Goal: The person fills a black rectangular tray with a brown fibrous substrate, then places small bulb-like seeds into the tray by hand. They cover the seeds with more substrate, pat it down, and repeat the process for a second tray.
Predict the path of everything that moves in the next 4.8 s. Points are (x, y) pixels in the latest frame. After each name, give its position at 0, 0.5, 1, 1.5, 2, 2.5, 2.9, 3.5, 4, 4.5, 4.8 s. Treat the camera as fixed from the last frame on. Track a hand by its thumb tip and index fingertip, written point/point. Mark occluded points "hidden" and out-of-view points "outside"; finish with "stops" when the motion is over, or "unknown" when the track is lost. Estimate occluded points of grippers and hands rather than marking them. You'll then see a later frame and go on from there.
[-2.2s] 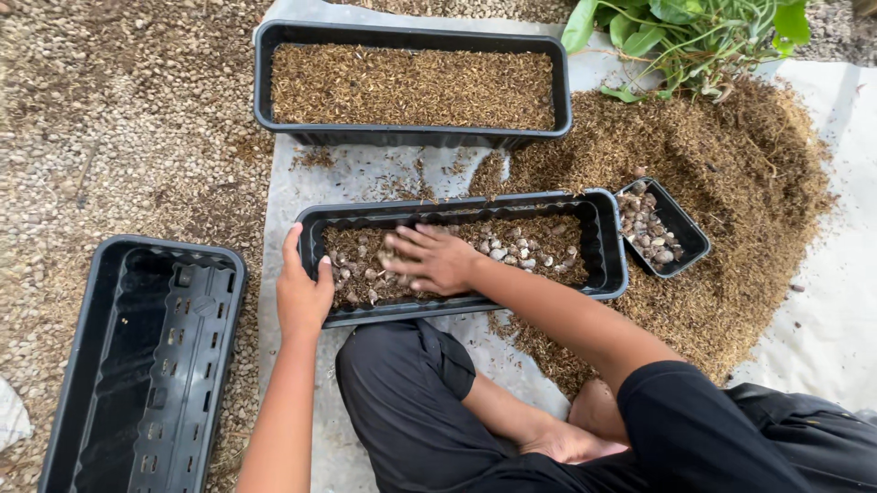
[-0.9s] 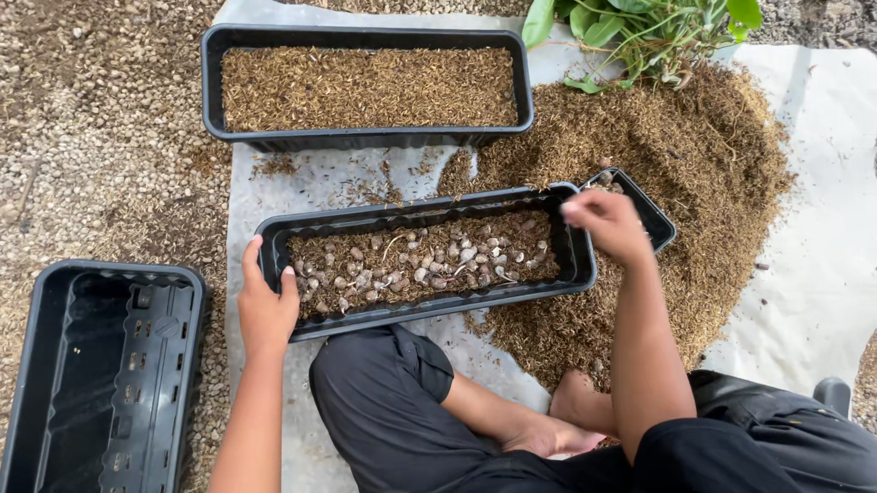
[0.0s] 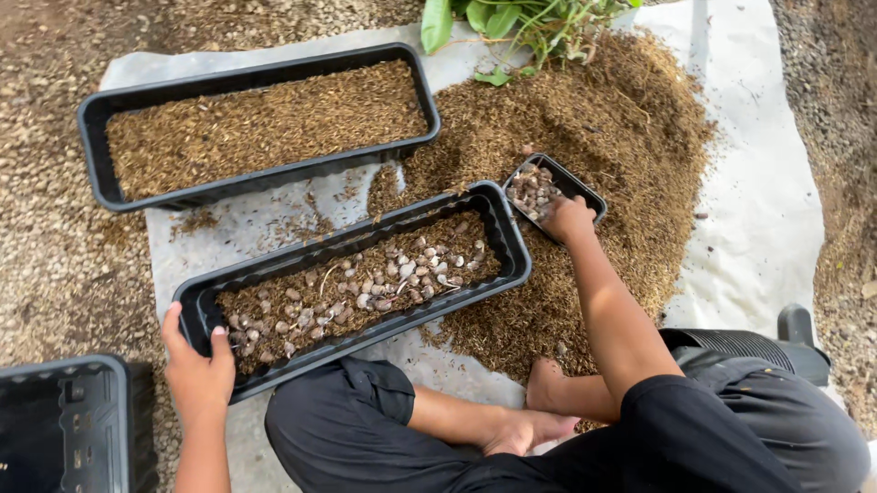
left hand: (215, 333)/(176, 306) (197, 341)/(166, 329) (204, 340)/(182, 332) stops
right hand: (544, 219)/(552, 200) (576, 204)/(576, 199) (491, 241)/(478, 226) (450, 278)/(447, 271) (404, 285)/(400, 264) (369, 316)/(364, 293) (355, 279)/(351, 271) (367, 301)/(363, 303) (359, 300)/(361, 285) (350, 309)/(351, 301) (351, 295)/(356, 291)

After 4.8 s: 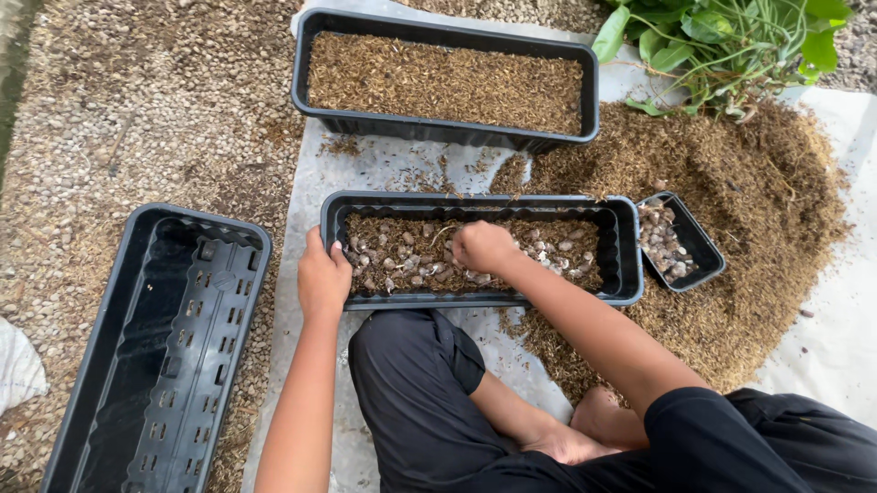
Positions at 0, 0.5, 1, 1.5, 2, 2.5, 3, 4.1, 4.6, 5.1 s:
small bulb-like seed: hidden hidden hidden hidden (629, 243) (575, 235) (576, 237) (577, 233) (577, 233) hidden
left hand: (334, 247)/(324, 232) (335, 246)/(323, 231) (333, 247)/(324, 231) (335, 246)/(322, 233) (334, 247)/(321, 235) (333, 246)/(322, 233) (332, 247)/(321, 234) (327, 247)/(313, 234) (343, 245)/(321, 212) (346, 261)/(359, 242)
right hand: (457, 258)/(462, 257) (408, 250)/(409, 241) (413, 267)/(419, 249) (699, 207)/(692, 217) (635, 246)/(634, 236) (579, 252)/(575, 250) (581, 256)/(578, 252) (643, 290)/(654, 284) (593, 297)/(627, 282) (702, 258)/(731, 235)

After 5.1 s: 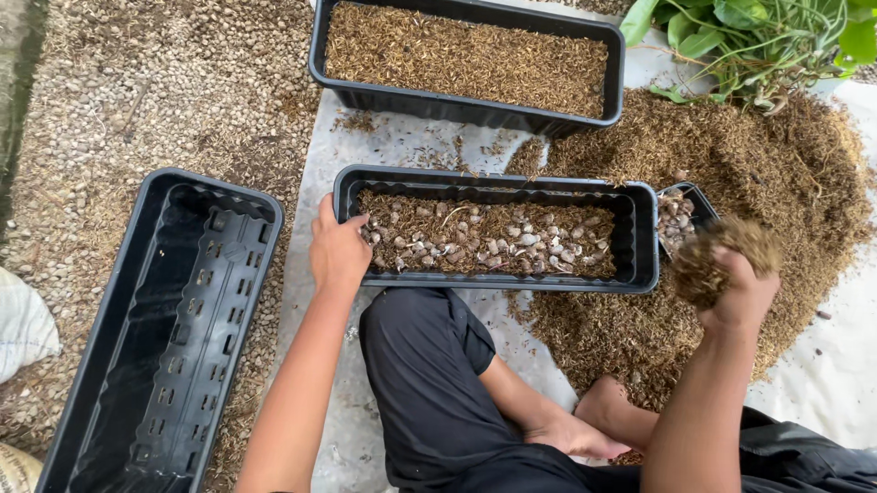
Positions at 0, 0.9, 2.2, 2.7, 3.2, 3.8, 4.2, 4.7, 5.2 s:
handful of brown substrate: (718, 257) (407, 232) hidden hidden hidden hidden hidden hidden hidden
handful of brown substrate: hidden hidden (717, 259) (589, 241) hidden hidden hidden hidden hidden
handful of brown substrate: hidden hidden hidden hidden hidden (724, 285) (498, 235) hidden hidden
left hand: (355, 239)/(369, 221) (361, 232)/(356, 206) (381, 226)/(355, 206) (383, 226)/(357, 205) (381, 223)/(356, 204) (379, 222)/(355, 206) (383, 224)/(356, 206) (378, 223)/(354, 205) (400, 232)/(368, 187)
right hand: (720, 251)/(752, 229) (659, 219)/(667, 220) (702, 242)/(734, 221) (563, 317)/(628, 297) (573, 297)/(605, 290) (751, 282)/(762, 261) (708, 265)/(738, 258) (556, 300)/(599, 283) (567, 308)/(595, 294)

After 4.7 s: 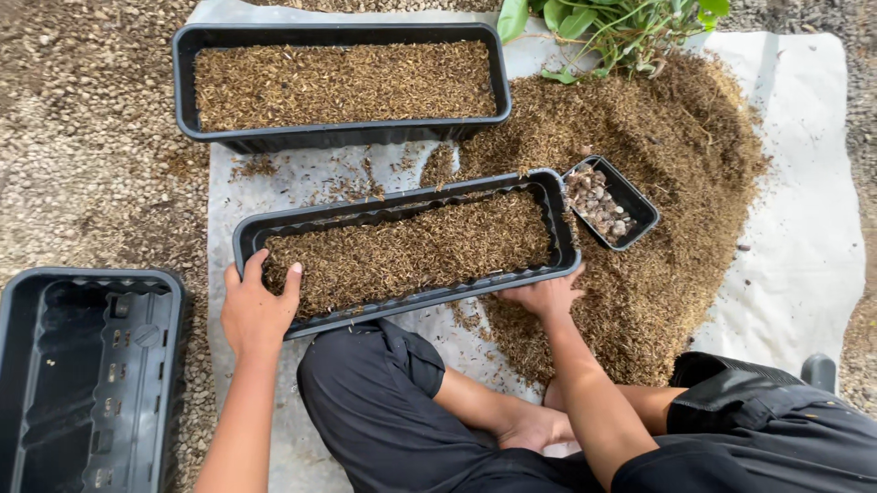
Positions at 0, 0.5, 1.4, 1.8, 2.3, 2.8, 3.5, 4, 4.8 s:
left hand: (292, 266)/(264, 252) (313, 271)/(265, 234) (326, 278)/(294, 232) (336, 286)/(303, 232) (333, 282)/(299, 231) (285, 266)/(266, 230) (239, 264)/(239, 231) (259, 265)/(253, 235) (261, 262)/(253, 234)
right hand: (498, 295)/(537, 267) (514, 299)/(538, 278) (611, 191)/(618, 177) (552, 275)/(603, 252) (516, 300)/(554, 260) (530, 283)/(547, 278) (319, 272)/(308, 242) (406, 268)/(389, 243) (493, 276)/(525, 276)

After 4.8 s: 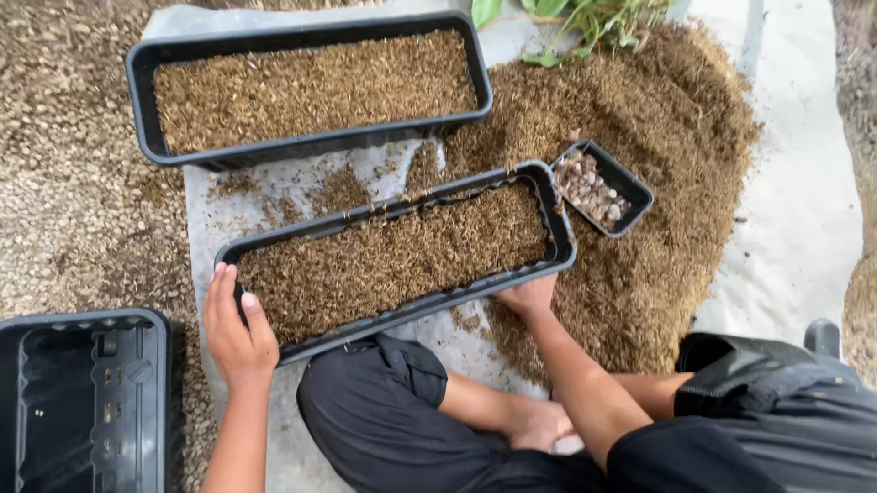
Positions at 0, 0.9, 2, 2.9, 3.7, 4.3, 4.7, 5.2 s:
right hand: (487, 278)/(519, 274) (466, 262)/(480, 183) (358, 301)/(364, 249) (548, 268)/(563, 252) (340, 311)/(302, 290) (398, 297)/(373, 255) (338, 311)/(308, 272) (290, 342)/(277, 338)

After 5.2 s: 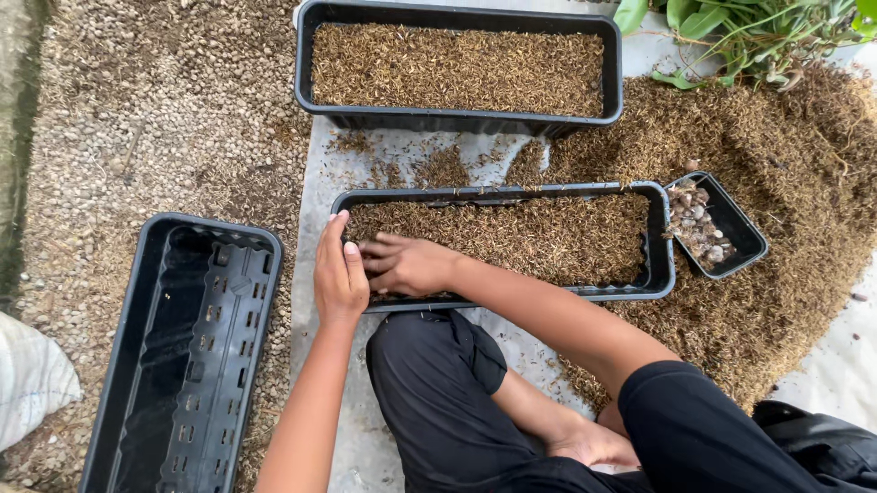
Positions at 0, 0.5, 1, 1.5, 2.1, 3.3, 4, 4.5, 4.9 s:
right hand: (377, 295)/(364, 288) (770, 258)/(799, 256) (597, 315)/(641, 296) (719, 278)/(747, 264) (510, 225)/(557, 203) (530, 275)/(525, 224) (434, 278)/(408, 245) (412, 281)/(402, 225) (379, 278)/(365, 232)

